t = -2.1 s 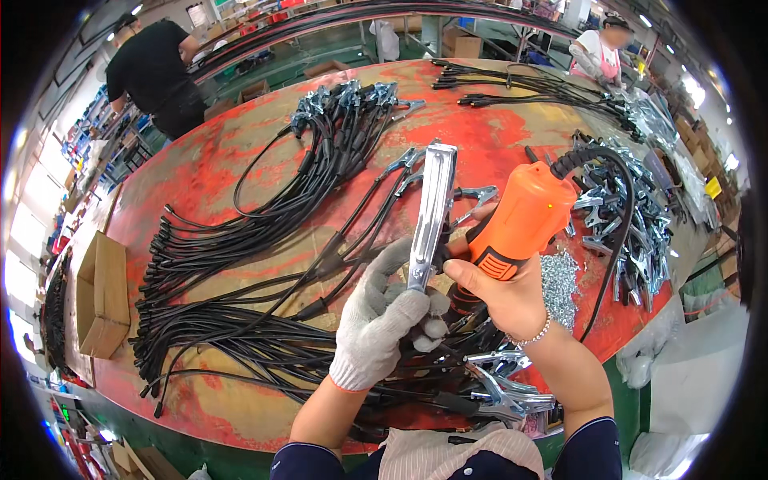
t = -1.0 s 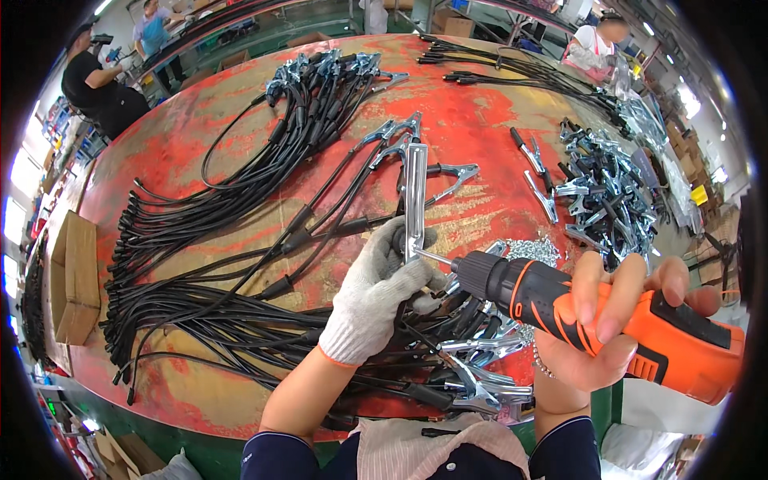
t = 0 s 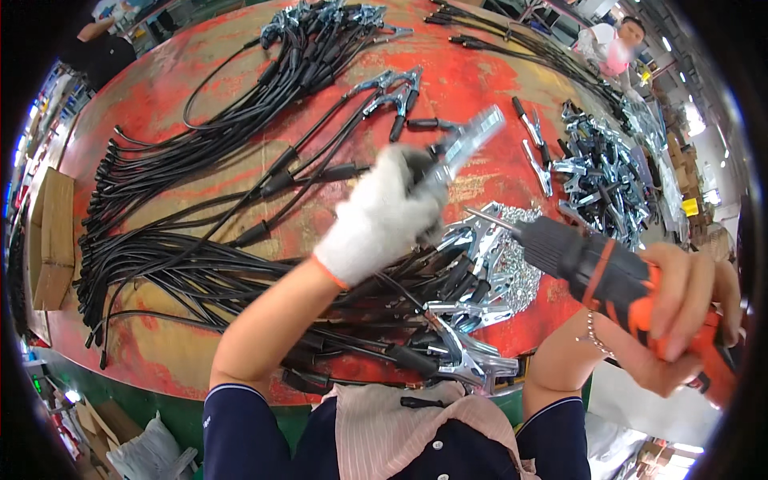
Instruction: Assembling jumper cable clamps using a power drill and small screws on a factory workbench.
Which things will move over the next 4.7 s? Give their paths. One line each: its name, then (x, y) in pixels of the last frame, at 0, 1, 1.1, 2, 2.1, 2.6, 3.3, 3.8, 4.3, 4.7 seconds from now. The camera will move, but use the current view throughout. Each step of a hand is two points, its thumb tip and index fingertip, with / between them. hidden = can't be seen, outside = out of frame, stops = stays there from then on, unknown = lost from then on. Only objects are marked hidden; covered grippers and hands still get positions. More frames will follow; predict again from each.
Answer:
orange and black power drill: (624, 288) (610, 263) (609, 283) (627, 310) (625, 308) (477, 116) (449, 113) (608, 240) (601, 232) (612, 228)
small round black nut holder: hidden (647, 224) (669, 257) (692, 306) (691, 304) (392, 134) (380, 144) hidden hidden hidden
metal clamp with black cable: (462, 146) (349, 75) stops
metal clamp with black cable: hidden hidden hidden (453, 346) (405, 331) (356, 98) (354, 104) (384, 112) (388, 114) (407, 121)
left hand: (443, 189)/(428, 170) (420, 256)/(450, 246) (413, 322)/(443, 323) (407, 315)/(430, 308) (395, 292)/(406, 279) (358, 178)/(362, 153) (370, 197)/(369, 148) (399, 184)/(391, 145) (401, 178)/(391, 148) (405, 176)/(400, 154)
right hand: (662, 377)/(720, 346) (651, 248)/(648, 213) (667, 282)/(666, 245) (683, 330)/(697, 295) (680, 326)/(694, 279) (414, 144)/(440, 97) (384, 162)/(401, 105) (654, 261)/(718, 216) (600, 260)/(705, 233) (538, 243)/(702, 215)

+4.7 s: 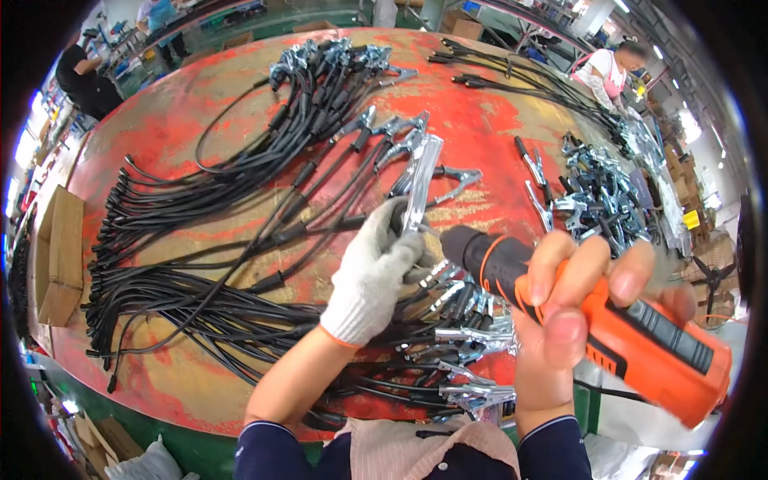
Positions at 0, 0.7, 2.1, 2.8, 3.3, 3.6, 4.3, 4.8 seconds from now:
orange and black power drill: (600, 322) (490, 189) (594, 265) (511, 225) (501, 225) (513, 244) (601, 351) (582, 344)
small round black nut holder: hidden hidden (515, 272) (436, 248) hidden hidden hidden hidden
metal clamp with black cable: (421, 184) (391, 178) (383, 133) stops
metal clamp with black cable: hidden hidden (416, 217) (405, 209) (399, 214) (413, 218) (432, 207) (400, 196)
left hand: (419, 237)/(414, 211) (388, 244)/(381, 193) (423, 298)/(429, 279) (418, 304)/(409, 242) (426, 304)/(418, 251) (433, 307)/(437, 250) (447, 273)/(440, 239) (421, 262)/(398, 217)
right hand: (537, 333)/(683, 304) (419, 241)/(447, 186) (524, 294)/(563, 230) (446, 259)/(468, 206) (433, 268)/(457, 211) (444, 283)/(473, 223) (613, 397)/(671, 348) (549, 353)/(660, 325)

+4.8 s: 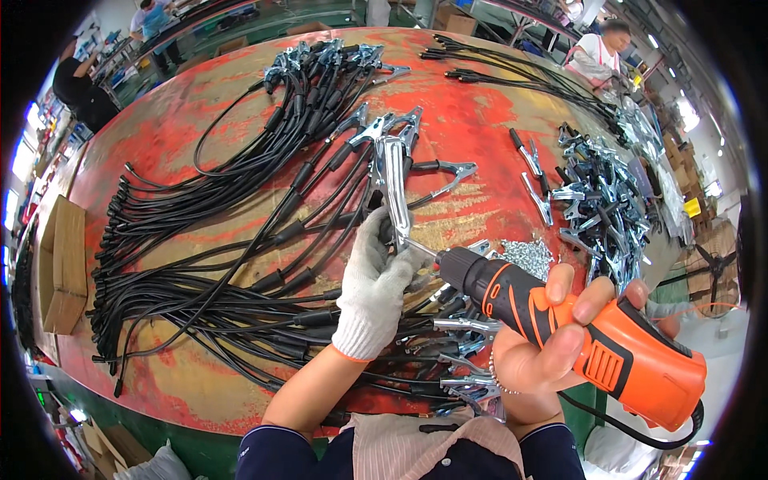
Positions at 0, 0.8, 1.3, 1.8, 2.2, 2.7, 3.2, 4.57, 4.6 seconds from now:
orange and black power drill: (576, 330) (587, 267) (557, 235) (622, 312) (617, 310) (517, 218) (502, 217) (602, 345) (602, 345)
small round black nut holder: hidden hidden (497, 226) (593, 301) (568, 303) (437, 225) (435, 241) hidden hidden
metal clamp with black cable: (395, 192) (425, 146) (395, 126) (389, 180) stops
metal clamp with black cable: hidden (484, 258) (480, 258) (477, 258) (503, 234) (403, 176) (430, 194) (443, 193) (446, 195)
left hand: (415, 255)/(392, 212) (398, 232)/(388, 203) (410, 202)/(383, 148) (445, 261)/(434, 267) (447, 273)/(447, 257) (400, 262)/(390, 233) (416, 280)/(411, 227) (438, 251)/(425, 216) (440, 250)/(428, 216)
right hand: (541, 339)/(658, 309) (528, 270)/(554, 239) (521, 239)/(537, 208) (609, 316)/(629, 273) (577, 322)/(613, 269) (457, 236)/(483, 194) (443, 246)/(466, 192) (566, 367)/(698, 349) (561, 366)/(699, 351)

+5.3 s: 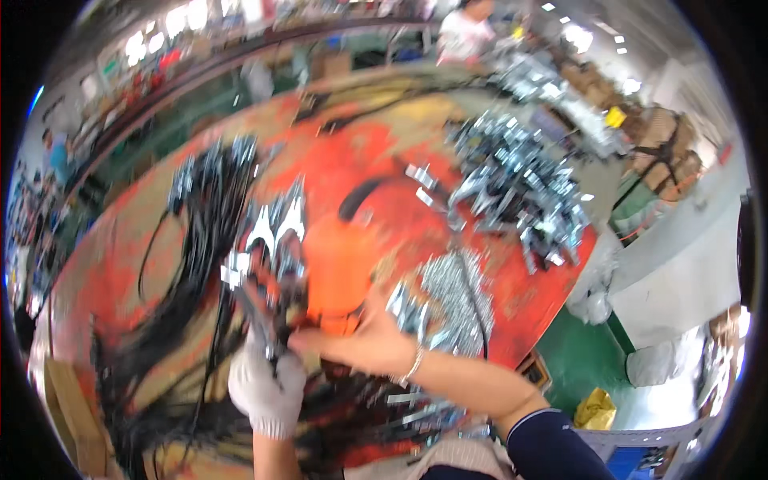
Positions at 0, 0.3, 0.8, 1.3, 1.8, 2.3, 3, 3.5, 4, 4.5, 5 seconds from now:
orange and black power drill: (338, 278) (361, 261) (509, 284) (540, 317) (362, 286) (329, 287) (335, 298) (461, 364) (433, 383) (421, 374) (358, 291)
small round black nut holder: hidden hidden (443, 299) (493, 315) (302, 336) (285, 335) hidden hidden hidden hidden hidden
metal clamp with black cable: (254, 306) (275, 294) (354, 248) hidden hidden hidden hidden hidden hidden hidden hidden
metal clamp with black cable: hidden hidden hidden (376, 315) (275, 294) (275, 295) (285, 291) (328, 284) (325, 283) (343, 268) (317, 273)
left hand: (285, 351)/(257, 321) (292, 335)/(257, 308) (355, 357)/(340, 351) (355, 350)/(366, 354) (290, 365)/(282, 334) (293, 371)/(278, 330) (297, 367)/(299, 331) (329, 342)/(326, 318) (333, 339)/(320, 315) (335, 327)/(318, 304) (308, 354)/(274, 316)
right hand: (299, 345)/(300, 280) (320, 310)/(331, 268) (458, 309)/(482, 259) (502, 333)/(533, 281) (319, 337)/(324, 283) (294, 341)/(294, 290) (301, 356)/(300, 300) (486, 401)/(581, 303) (414, 415)/(570, 347) (417, 398)/(533, 325) (314, 348)/(326, 290)

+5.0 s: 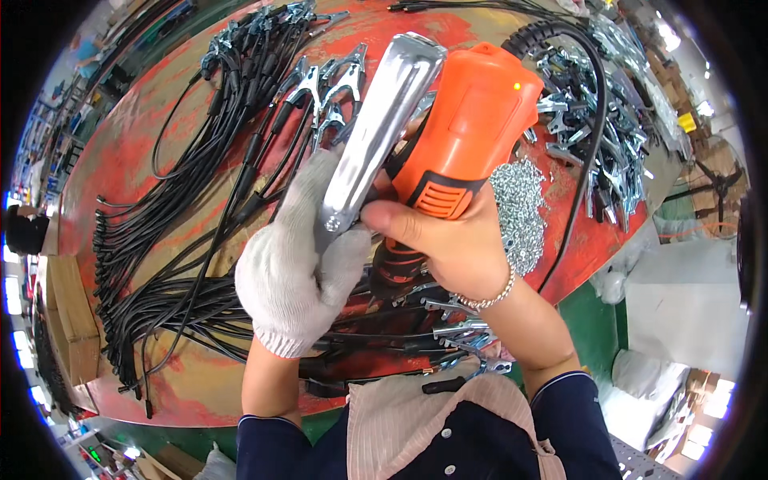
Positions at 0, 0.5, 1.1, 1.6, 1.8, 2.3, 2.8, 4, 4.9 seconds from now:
orange and black power drill: (456, 150) (632, 244) (636, 298) (457, 168) (433, 167) (585, 259) (575, 307) (504, 167) (613, 244)
small round black nut holder: hidden (622, 217) (699, 312) (363, 208) (356, 209) hidden hidden hidden (577, 249)
metal clamp with black cable: (378, 132) (392, 112) (392, 112) hidden hidden hidden hidden hidden hidden
metal clamp with black cable: hidden (459, 261) (472, 278) (329, 166) (336, 174) (354, 167) (370, 169) (367, 106) (388, 113)
metal clamp with black cable: hidden (451, 211) (451, 211) hidden hidden hidden hidden hidden (443, 172)
left hand: (355, 227)/(318, 165) (420, 245)/(410, 243) (430, 324)/(426, 315) (350, 263)/(337, 210) (344, 266)/(335, 211) (373, 238)/(360, 197) (384, 237)/(373, 198) (343, 216)/(301, 152) (391, 191)/(388, 187)
right hand: (373, 218)/(405, 141) (634, 243)/(651, 188) (703, 326)/(719, 250) (379, 218)/(407, 154) (359, 221)/(381, 156) (608, 287)/(668, 207) (634, 350)/(707, 278) (405, 227)/(437, 153) (606, 261)/(619, 181)

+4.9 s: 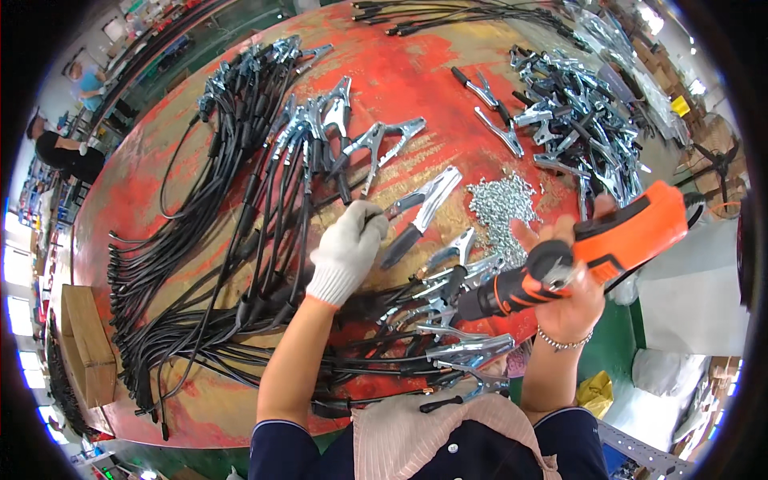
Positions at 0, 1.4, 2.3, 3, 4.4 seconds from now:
orange and black power drill: (588, 254) (397, 194) (509, 291) (498, 280) (601, 267)
small round black nut holder: (551, 264) hidden hidden hidden (568, 262)
metal clamp with black cable: (430, 198) (339, 203) (343, 192) (377, 202) (385, 144)
left hand: (380, 221)/(378, 217) (332, 288)/(334, 232) (354, 254)/(342, 220) (372, 254)/(357, 229) (414, 272)/(414, 268)
right hand: (579, 273)/(592, 189) (342, 252)/(354, 191) (527, 350)/(662, 265) (463, 322)/(613, 218) (587, 267)/(610, 219)

